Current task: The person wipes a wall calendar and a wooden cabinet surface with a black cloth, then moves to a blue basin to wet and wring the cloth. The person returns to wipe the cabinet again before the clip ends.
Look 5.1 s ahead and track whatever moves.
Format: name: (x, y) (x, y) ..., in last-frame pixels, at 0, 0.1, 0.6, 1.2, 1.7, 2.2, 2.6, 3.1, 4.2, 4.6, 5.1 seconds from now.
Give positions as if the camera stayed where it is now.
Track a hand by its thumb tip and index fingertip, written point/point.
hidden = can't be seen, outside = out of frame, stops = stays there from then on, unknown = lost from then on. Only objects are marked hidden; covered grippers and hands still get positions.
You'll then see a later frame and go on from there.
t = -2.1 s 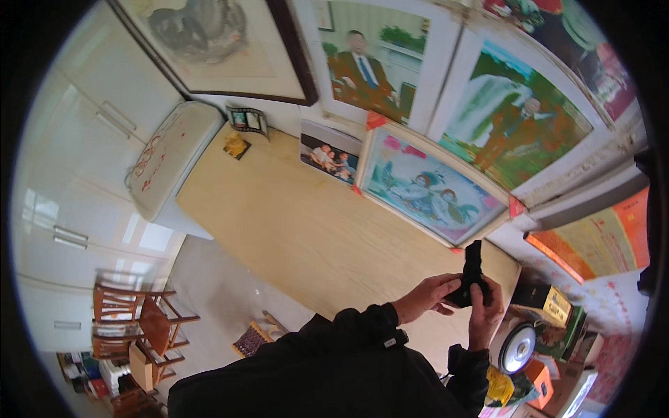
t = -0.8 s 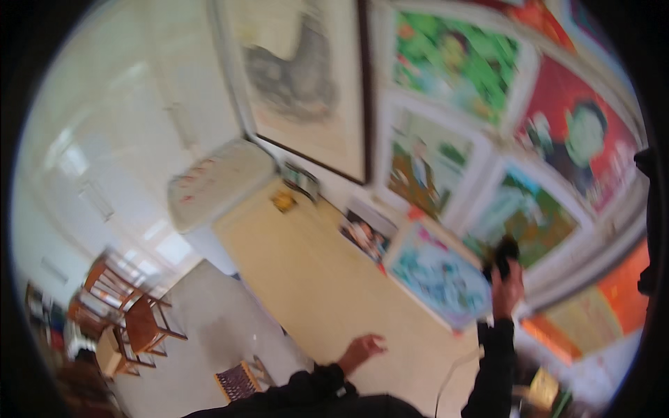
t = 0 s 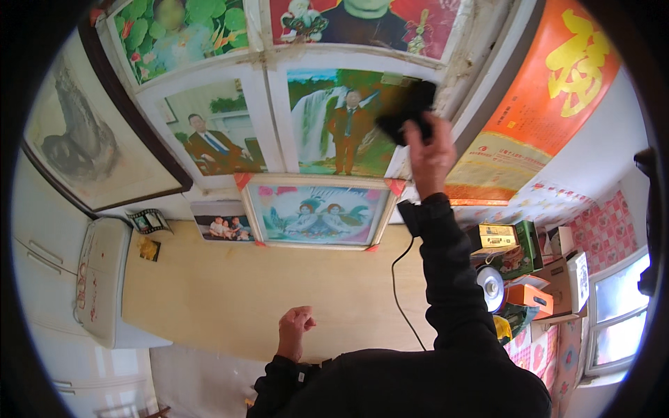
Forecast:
black cloth with white stars: (408, 111) (373, 140) (371, 108) (400, 72) (306, 140) (347, 163) (431, 194) (485, 136) (462, 175) (506, 135) (523, 128)
left hand: (306, 310)/(311, 311) (308, 310)/(313, 311) (305, 311)/(310, 311) (299, 319)/(298, 314) (292, 319)/(295, 319) (288, 319)/(293, 321) (303, 323)/(304, 319) (341, 325)/(344, 325) (357, 324)/(358, 324) (372, 312)/(373, 312) (429, 257)/(427, 253)
right hand: (406, 128)/(420, 119) (382, 147)/(391, 135) (377, 116)/(387, 104) (394, 89)/(411, 76) (319, 149)/(321, 135) (355, 173)/(360, 163) (440, 196)/(443, 189) (485, 148)/(496, 135) (466, 179)/(471, 170) (505, 147)/(512, 139) (523, 140)/(528, 131)

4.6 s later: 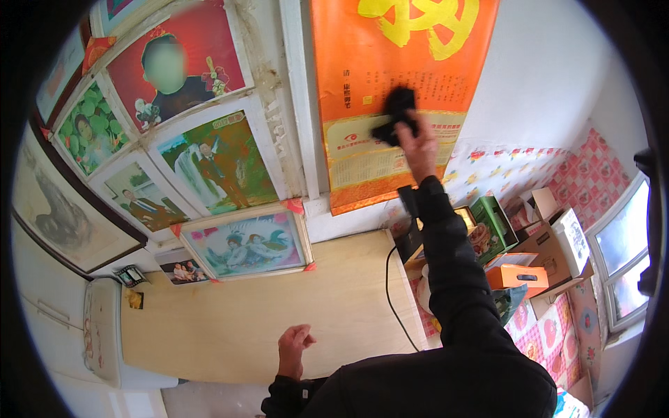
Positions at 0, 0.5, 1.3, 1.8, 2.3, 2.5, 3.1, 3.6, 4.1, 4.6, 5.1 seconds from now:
black cloth with white stars: (397, 115) (403, 99) (431, 130) (457, 115) (449, 171) (439, 177) (399, 192) (353, 190) (420, 110) outside hidden
left hand: (305, 328)/(309, 328) (327, 267)/(331, 263) (353, 156)/(346, 140) (350, 154)/(344, 142) (351, 154)/(346, 140) (350, 155)/(345, 140) (351, 156)/(345, 141) (350, 157)/(346, 143) (351, 161)/(347, 145) stops
right hand: (399, 128)/(406, 117) (407, 112)/(411, 100) (431, 138)/(440, 133) (459, 121)/(466, 119) (453, 172)/(457, 172) (443, 172)/(450, 176) (403, 191)/(409, 192) (355, 198)/(364, 188) (423, 119)/(431, 113) outside unknown

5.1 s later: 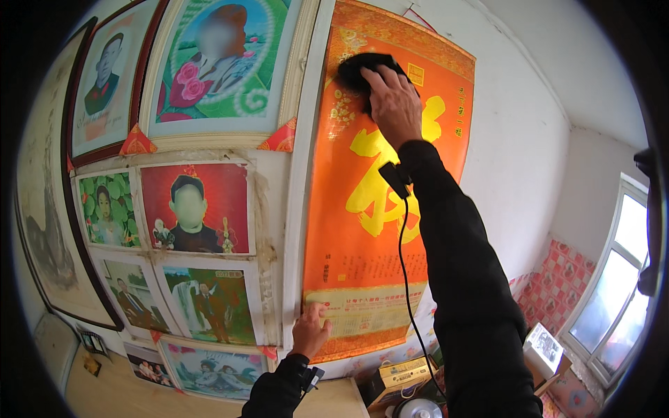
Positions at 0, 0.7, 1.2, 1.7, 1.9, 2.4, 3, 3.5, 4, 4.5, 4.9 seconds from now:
black cloth with white stars: (370, 75) (377, 32) (466, 85) (479, 88) (465, 102) (388, 300) outside outside outside hidden hidden
left hand: (327, 322)/(323, 310) (329, 324)/(326, 311) (325, 326)/(323, 312) (324, 325)/(321, 312) (324, 325)/(320, 312) (333, 325)/(326, 312) outside outside outside unknown
right hand: (376, 90)/(367, 70) (379, 45)/(373, 26) (462, 91)/(462, 74) (474, 96)/(477, 78) (461, 113)/(464, 94) (395, 302)/(397, 286) outside/(305, 417) outside outside unknown

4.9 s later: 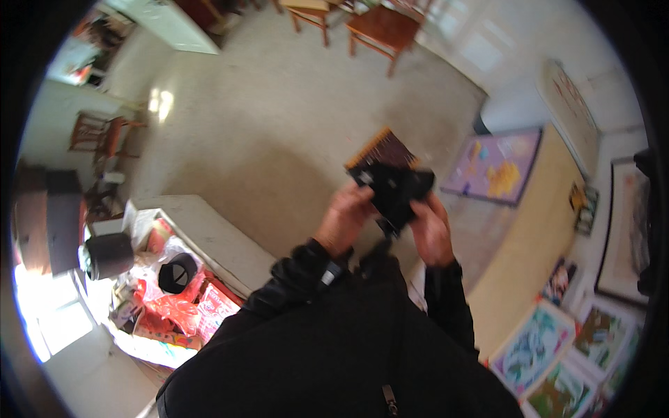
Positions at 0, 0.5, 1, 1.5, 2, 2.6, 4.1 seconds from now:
black cloth with white stars: (393, 191) (398, 175) (421, 179) (369, 164) (285, 130) (239, 74) (199, 46)
left hand: (367, 191)/(378, 180) (350, 177)/(374, 159) (431, 219)/(417, 176) (364, 176)/(361, 159) (283, 138)/(283, 129) (240, 78)/(239, 77) (206, 45)/(202, 54)
right hand: (417, 204)/(412, 183) (428, 186)/(420, 163) (433, 184)/(425, 170) (381, 164)/(378, 160) (296, 128)/(298, 125) (247, 70)/(250, 71) (203, 39)/(205, 42)

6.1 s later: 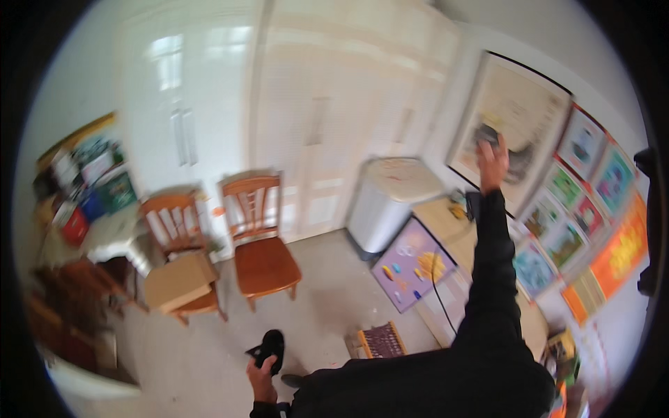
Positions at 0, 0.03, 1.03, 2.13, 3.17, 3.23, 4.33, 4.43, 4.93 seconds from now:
black cloth with white stars: (269, 350) (269, 350) (192, 411) outside outside outside (240, 413) (251, 408) (284, 386)
left hand: (273, 356)/(269, 351) (273, 356)/(269, 351) outside/(189, 412) outside outside outside outside/(240, 412) (251, 414)/(250, 407) (289, 395)/(283, 383)
right hand: (482, 144)/(490, 138) (468, 154)/(472, 146) (192, 398)/(194, 398) outside outside outside (248, 406)/(250, 406) (259, 402)/(261, 402) (298, 384)/(297, 382)

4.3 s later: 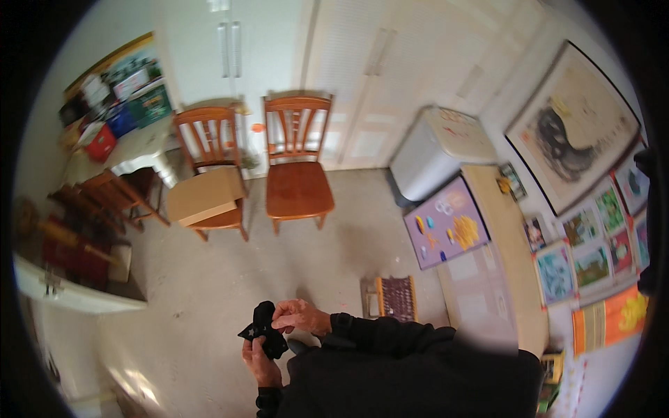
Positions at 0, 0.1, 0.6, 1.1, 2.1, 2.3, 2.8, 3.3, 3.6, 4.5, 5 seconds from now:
black cloth with white stars: (263, 330) (277, 326) (318, 305) (368, 298) (283, 322) (290, 320) (373, 303) (419, 317) (428, 326) (479, 347) (493, 353)
left hand: (262, 336)/(262, 328) (275, 332)/(275, 324) (322, 315)/(317, 301) (368, 310)/(359, 301) (285, 329)/(277, 321) (296, 334)/(288, 322) (374, 312)/(370, 297) (416, 325)/(416, 318) (422, 336)/(423, 330) (477, 350)/(475, 346) (489, 354)/(489, 349)
right hand: (275, 323)/(276, 323) (288, 320)/(289, 320) (334, 305)/(332, 303) (382, 300)/(376, 298) (300, 316)/(296, 314) (307, 320)/(293, 313) (388, 310)/(381, 302) (425, 328)/(422, 321) (429, 342)/(430, 331) (481, 358)/(483, 350) (495, 362)/(497, 354)

